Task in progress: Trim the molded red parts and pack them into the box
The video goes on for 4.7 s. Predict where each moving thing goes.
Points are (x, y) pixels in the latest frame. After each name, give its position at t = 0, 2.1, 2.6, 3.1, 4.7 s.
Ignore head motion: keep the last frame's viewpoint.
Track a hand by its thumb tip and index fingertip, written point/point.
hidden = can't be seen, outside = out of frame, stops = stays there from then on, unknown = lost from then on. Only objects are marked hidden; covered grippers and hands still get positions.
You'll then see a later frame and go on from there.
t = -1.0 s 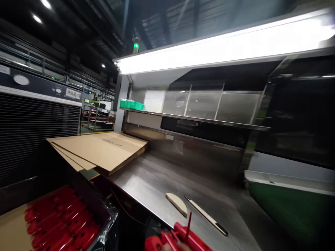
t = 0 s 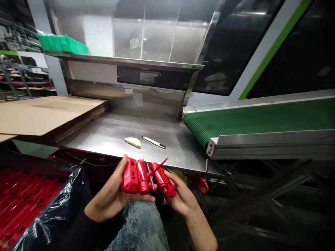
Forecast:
red molded plastic part: (135, 176) hidden hidden (142, 185) (115, 216)
red molded plastic part: (163, 181) hidden (154, 147) stops
slim trimming knife: (153, 142) (153, 142) (153, 142) hidden (142, 236)

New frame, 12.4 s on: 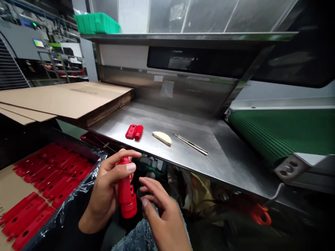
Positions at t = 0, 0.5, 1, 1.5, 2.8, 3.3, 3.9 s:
red molded plastic part: (127, 189) (137, 183) (145, 184) (137, 188) (151, 196) (151, 205) (169, 215)
beige half-round pad: (162, 138) (162, 138) (162, 138) (162, 138) (164, 205) (159, 203) (175, 240)
left hand: (134, 164)/(139, 156) (117, 154)/(126, 147) (128, 161)/(138, 152) (113, 168)/(143, 155) (150, 175)/(159, 192) (153, 188)/(164, 209) (153, 201)/(164, 190)
right hand: (145, 196)/(141, 180) (149, 192)/(136, 189) (162, 188)/(146, 190) (155, 198)/(146, 181) (172, 182)/(170, 163) (166, 207)/(165, 182) (170, 214)/(168, 191)

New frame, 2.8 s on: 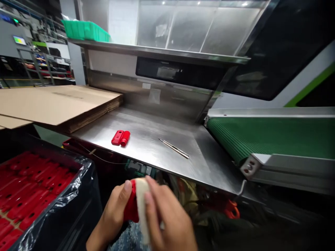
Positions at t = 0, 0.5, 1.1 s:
red molded plastic part: (131, 201) (129, 209) (146, 216)
beige half-round pad: (142, 208) (136, 205) (147, 239)
left hand: (131, 180)/(140, 195) (131, 192)/(142, 212) (131, 204)/(144, 193)
right hand: (151, 185)/(150, 167) (143, 209)/(142, 184) (146, 215)/(144, 193)

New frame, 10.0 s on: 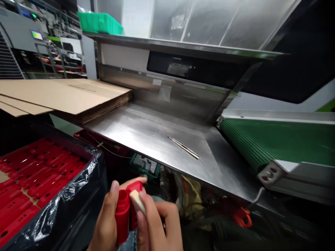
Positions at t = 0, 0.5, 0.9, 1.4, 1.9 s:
red molded plastic part: (125, 194) (120, 186) (120, 182) (115, 180) (115, 178)
beige half-round pad: (138, 203) (133, 189) (131, 179) (162, 179) (139, 127)

